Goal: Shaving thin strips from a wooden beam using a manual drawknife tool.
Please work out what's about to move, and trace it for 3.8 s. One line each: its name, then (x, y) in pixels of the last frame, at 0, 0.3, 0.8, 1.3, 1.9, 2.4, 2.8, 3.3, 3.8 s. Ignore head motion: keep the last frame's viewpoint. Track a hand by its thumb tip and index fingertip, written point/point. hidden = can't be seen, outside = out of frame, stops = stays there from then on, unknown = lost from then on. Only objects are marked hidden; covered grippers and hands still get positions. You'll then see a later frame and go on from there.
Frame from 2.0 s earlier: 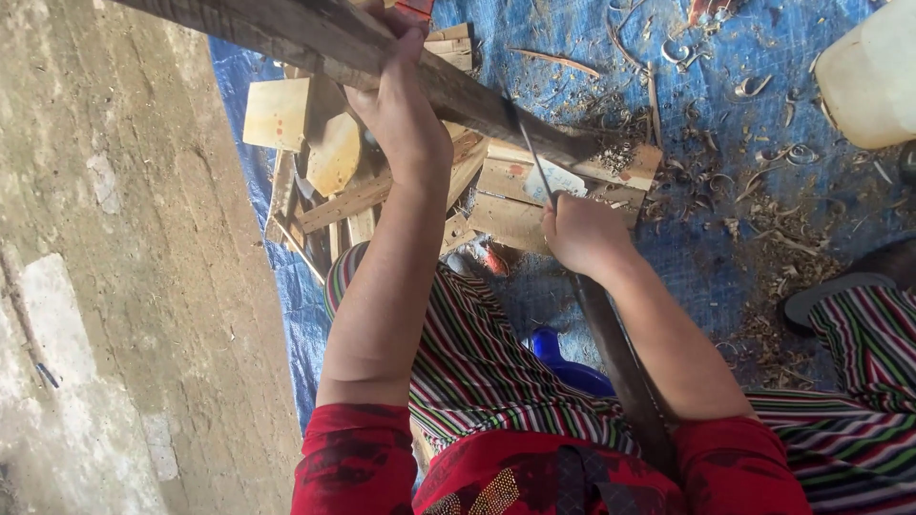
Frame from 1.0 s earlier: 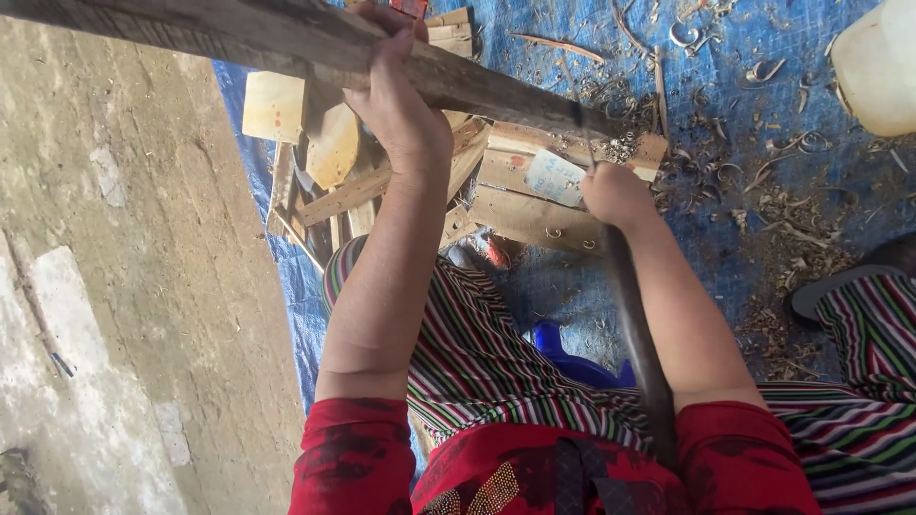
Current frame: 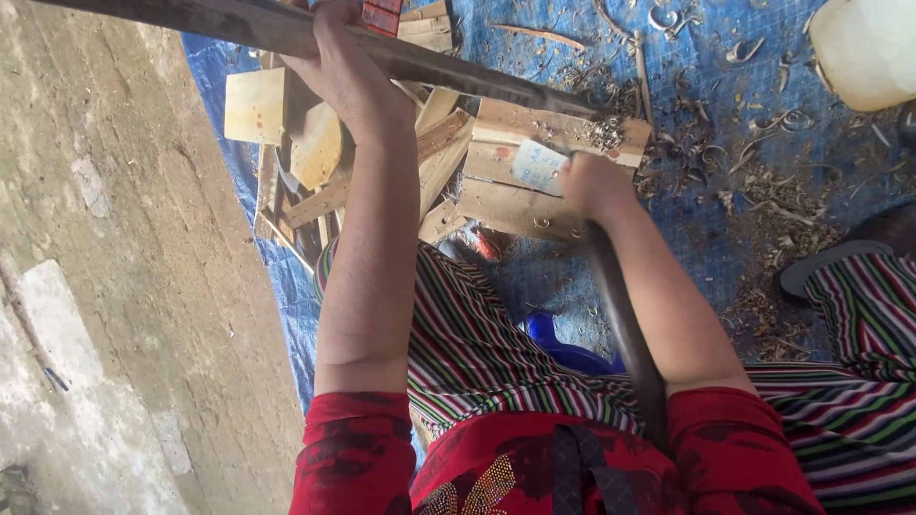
long dark wooden beam: (358, 51) (352, 57) (346, 63) (354, 60) (352, 55) (332, 64) (373, 62) (342, 65) (334, 71)
long-handled knife: (604, 255) (603, 259) (602, 261) (609, 259) (584, 268) (621, 259) (590, 270) (596, 267) (618, 261)
left hand: (343, 22)/outside (346, 27)/(306, 4) (347, 42)/(315, 17) (339, 33)/(306, 4) (339, 31)/(297, 2) (309, 26)/(278, 8) (298, 9)/(286, 5) (295, 34)/(277, 25) (299, 32)/(275, 23)
right hand: (567, 172)/(569, 184) (568, 176)/(577, 187) (566, 180)/(576, 191) (578, 180)/(584, 194) (551, 179)/(561, 194) (599, 185)/(609, 194) (553, 195)/(561, 203) (566, 194)/(573, 204) (592, 175)/(599, 187)

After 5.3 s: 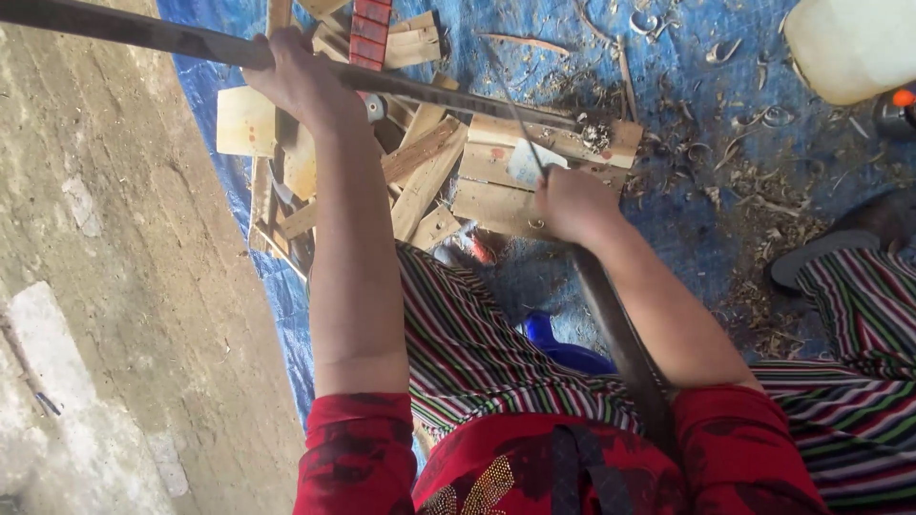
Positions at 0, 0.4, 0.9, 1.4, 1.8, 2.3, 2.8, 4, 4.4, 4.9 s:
long dark wooden beam: (329, 72) (331, 66) (331, 61) (341, 72) (362, 69) (500, 86) (464, 86) (384, 131) (450, 16) (455, 23)
long-handled knife: (587, 263) (612, 252) (598, 245) (593, 250) (612, 257) (503, 365) (503, 365) (503, 365) (599, 267) (606, 270)
left hand: (282, 36)/(259, 30) (280, 35)/(254, 21) (331, 33)/(307, 16) (387, 64)/(356, 24) (391, 61)/(352, 7) (339, 62)/(354, 50) (346, 87)/(358, 72) (364, 77)/(367, 48) (503, 47)/outside (503, 34)/outside
right hand: (548, 182)/(557, 195) (579, 173)/(589, 181) (545, 182)/(567, 188) (553, 174)/(560, 185) (577, 178)/(602, 137) unknown

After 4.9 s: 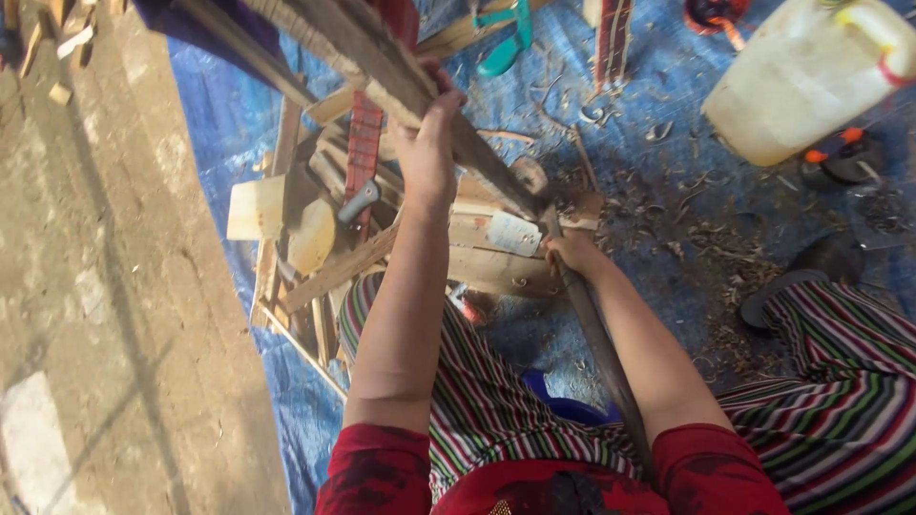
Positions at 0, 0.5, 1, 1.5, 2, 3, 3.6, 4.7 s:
long dark wooden beam: (415, 93) (406, 121) (396, 142) (395, 140) (378, 131) (412, 130) (375, 125) (411, 127)
long-handled knife: (582, 303) (576, 298) (556, 299) (558, 295) (564, 293) (535, 295) (587, 294) (567, 290)
left hand: (454, 99)/(436, 63) (407, 94)/(397, 84) (362, 101)/(365, 102) (369, 108)/(374, 105) (395, 111)/(390, 98) (380, 101)/(367, 90) (401, 109)/(385, 84) (397, 109)/(386, 101)
right hand: (552, 246)/(545, 247) (536, 238)/(534, 236) (516, 250)/(513, 247) (516, 236)/(506, 236) (518, 233)/(507, 233) (494, 219)/(469, 237) (551, 216)/(540, 236) (518, 216)/(511, 230)

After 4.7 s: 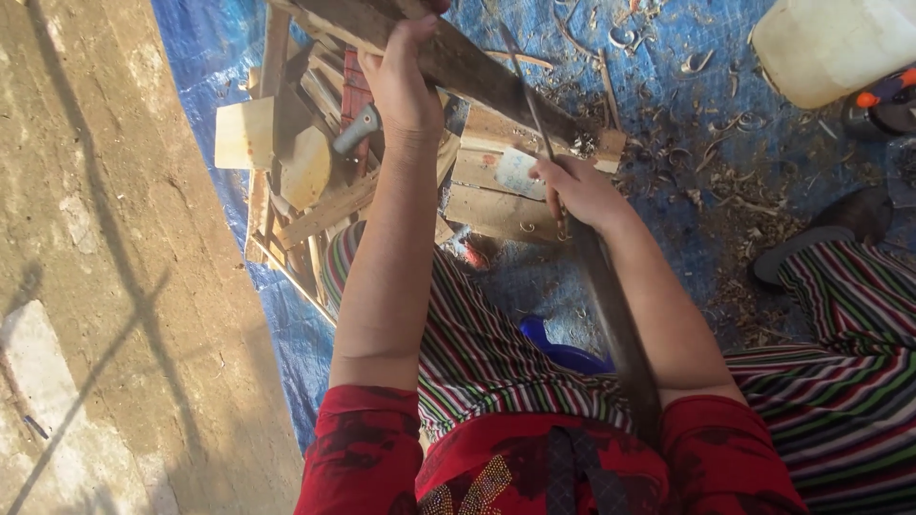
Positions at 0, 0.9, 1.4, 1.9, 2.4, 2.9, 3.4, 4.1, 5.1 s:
long dark wooden beam: (429, 54) (412, 56) (436, 63) (440, 61) (401, 57) (375, 62) (362, 59) (359, 56) (339, 54)
long-handled knife: (588, 250) (591, 253) (591, 250) (588, 249) (563, 259) (568, 260) (580, 257) (561, 257) (597, 259)
left hand: (416, 30)/(402, 21) (413, 42)/(402, 30) (412, 38)/(398, 41) (431, 51)/(434, 12) (426, 35)/(417, 25) (401, 40)/(384, 22) (382, 34)/(363, 18) (373, 39)/(349, 23) (372, 38)/(356, 20)
right hand: (541, 167)/(531, 182) (538, 187)/(536, 189) (548, 184)/(532, 185) (544, 185)/(525, 185) (517, 210)/(498, 205) (525, 205)/(505, 203) (535, 202)/(519, 200) (521, 208)/(499, 203) (563, 196)/(549, 201)

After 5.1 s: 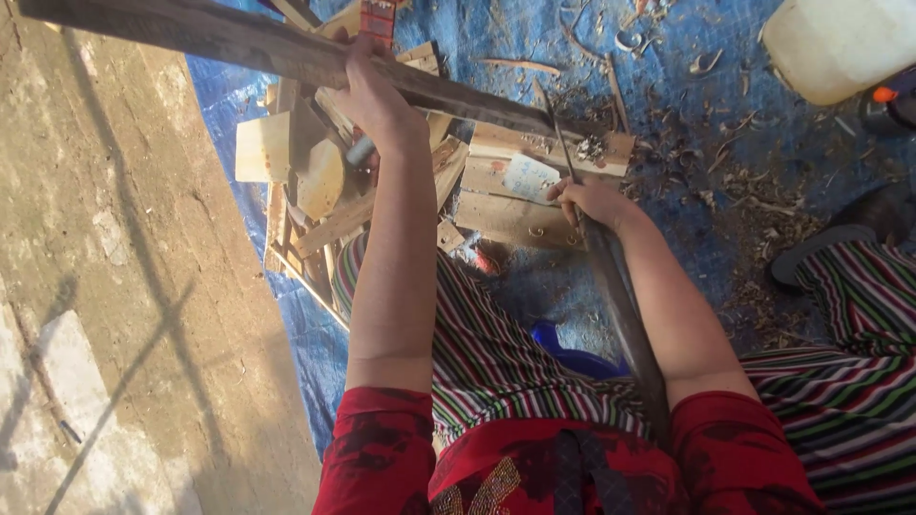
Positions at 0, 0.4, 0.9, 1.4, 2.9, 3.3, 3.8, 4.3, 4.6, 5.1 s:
long dark wooden beam: (336, 66) (339, 66) (343, 64) (348, 58) (347, 71) (341, 70) (363, 63) (351, 58) (351, 50) (368, 57)
long-handled knife: (601, 260) (599, 260) (595, 260) (600, 259) (566, 264) (568, 263) (588, 257) (609, 256) (597, 249) (604, 254)
left hand: (368, 49)/(353, 32) (370, 46)/(341, 25) (369, 45)/(344, 26) (365, 42)/(342, 19) (371, 58)/(343, 34) (390, 67)/(369, 42) (410, 63)/(407, 37) (393, 57)/(385, 34) (382, 52)/(364, 38) (402, 66)/(395, 35)
right hand: (565, 197)/(551, 203) (565, 200)/(546, 202) (562, 199)/(544, 203) (556, 205)/(547, 211) (531, 211)/(514, 210) (523, 213)/(508, 214) (552, 201)/(536, 204) (578, 198)/(574, 214) (561, 190)/(550, 199) (569, 195)/(561, 206)

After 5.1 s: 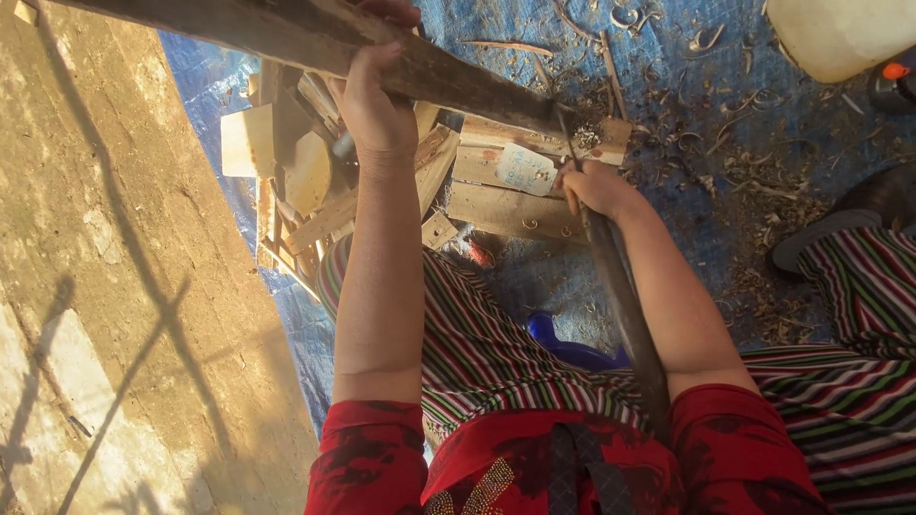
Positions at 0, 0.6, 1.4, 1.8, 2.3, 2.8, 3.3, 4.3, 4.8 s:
long dark wooden beam: (351, 47) (340, 45) (348, 45) (348, 48) (379, 50) (345, 62) (325, 52) (335, 44) (337, 59)
long-handled knife: (604, 246) (605, 245) (592, 243) (598, 245) (595, 244) (582, 252) (616, 247) (580, 252) (597, 258)
left hand: (388, 56)/(379, 22) (373, 48)/(373, 18) (370, 48)/(360, 31) (378, 52)/(379, 26) (380, 51)/(371, 43) (375, 48)/(346, 8) (350, 37)/(322, 10) (346, 25)/(336, 31) (350, 25)/(325, 28)
right hand: (568, 185)/(559, 197) (573, 181)/(560, 193) (555, 181)/(538, 185) (565, 186)/(552, 194) (559, 181)/(544, 187) (546, 190)/(531, 193) (586, 187)/(579, 202) (540, 197)/(528, 200) (559, 189)/(554, 198)

